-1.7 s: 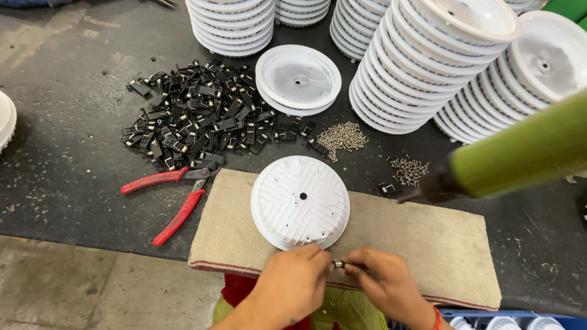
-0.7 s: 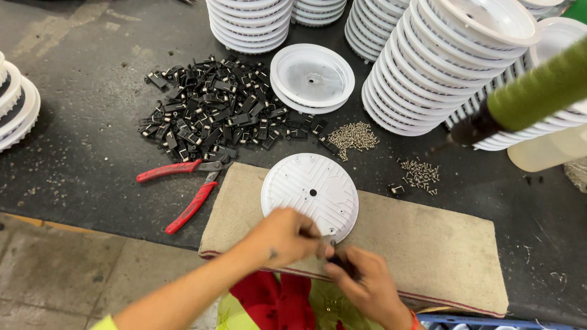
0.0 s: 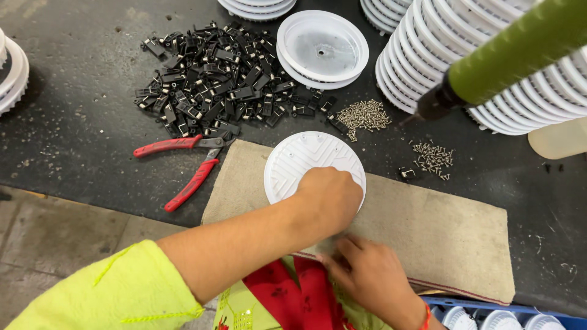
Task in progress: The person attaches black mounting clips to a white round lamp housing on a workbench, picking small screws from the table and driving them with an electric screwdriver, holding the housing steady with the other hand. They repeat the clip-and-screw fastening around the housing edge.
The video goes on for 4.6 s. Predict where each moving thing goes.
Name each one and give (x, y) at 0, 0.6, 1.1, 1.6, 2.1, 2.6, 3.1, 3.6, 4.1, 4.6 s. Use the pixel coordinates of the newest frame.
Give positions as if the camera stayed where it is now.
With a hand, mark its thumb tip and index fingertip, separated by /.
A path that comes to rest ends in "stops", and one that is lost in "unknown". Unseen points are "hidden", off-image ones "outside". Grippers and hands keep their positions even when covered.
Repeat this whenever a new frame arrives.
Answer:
black mounting clip: hidden hidden hidden (330, 221) (336, 212) (339, 210) stops
left hand: (339, 207)/(338, 206) (344, 210)/(344, 207) (342, 220)/(341, 214) (327, 221)/(320, 221) (330, 219)/(322, 220) (334, 217)/(326, 218) (335, 216)/(330, 217) (334, 218)/(328, 219) (329, 216)/(329, 218) (334, 216)/(330, 217)
right hand: (324, 254)/(339, 248) (312, 256)/(325, 246) (350, 238)/(346, 227) (339, 212)/(338, 209) (380, 132)/(375, 124) (373, 135)/(370, 130) (371, 134)/(367, 128) (369, 139)/(372, 134) (354, 219)/(349, 205) (517, 150)/(542, 117)

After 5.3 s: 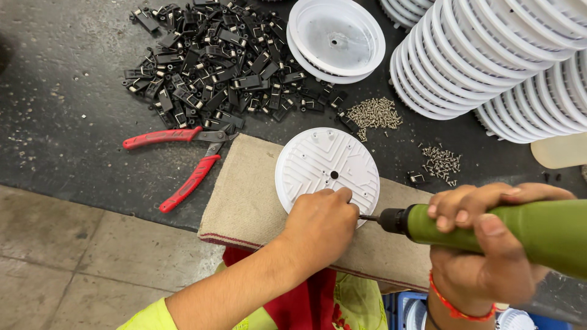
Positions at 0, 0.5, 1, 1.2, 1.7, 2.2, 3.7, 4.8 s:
green electric screwdriver: (495, 229) (493, 229) (508, 209) (536, 206) (546, 215) (521, 218) (547, 190) (519, 214)
left hand: (346, 223)/(343, 224) (347, 222)/(343, 223) (346, 238)/(344, 194) (347, 240)/(343, 199) (350, 232)/(343, 219) stops
right hand: (489, 226)/(508, 205) (445, 218)/(473, 189) (479, 215)/(490, 191) (556, 229)/(538, 187) (580, 268)/(512, 190) (519, 249)/(480, 190) outside/(538, 177) outside/(485, 209)

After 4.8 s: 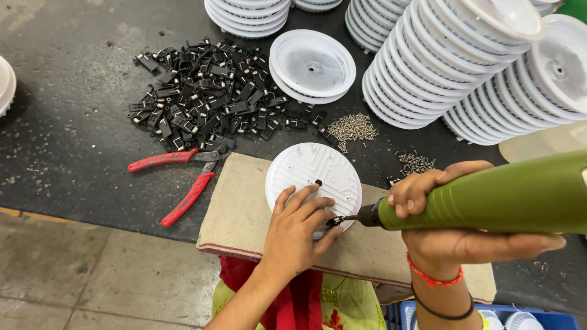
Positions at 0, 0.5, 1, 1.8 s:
green electric screwdriver: (482, 200) (478, 175) (518, 184) (547, 107)
black mounting clip: (334, 222) (333, 223) (334, 241) (342, 247)
left hand: (337, 229)/(330, 218) (337, 230)/(330, 219) (336, 251)/(331, 235) (347, 258)/(340, 247)
right hand: (559, 254)/(442, 192) (576, 210)/(430, 173) (419, 220)/(400, 200) (358, 253)/(359, 243)

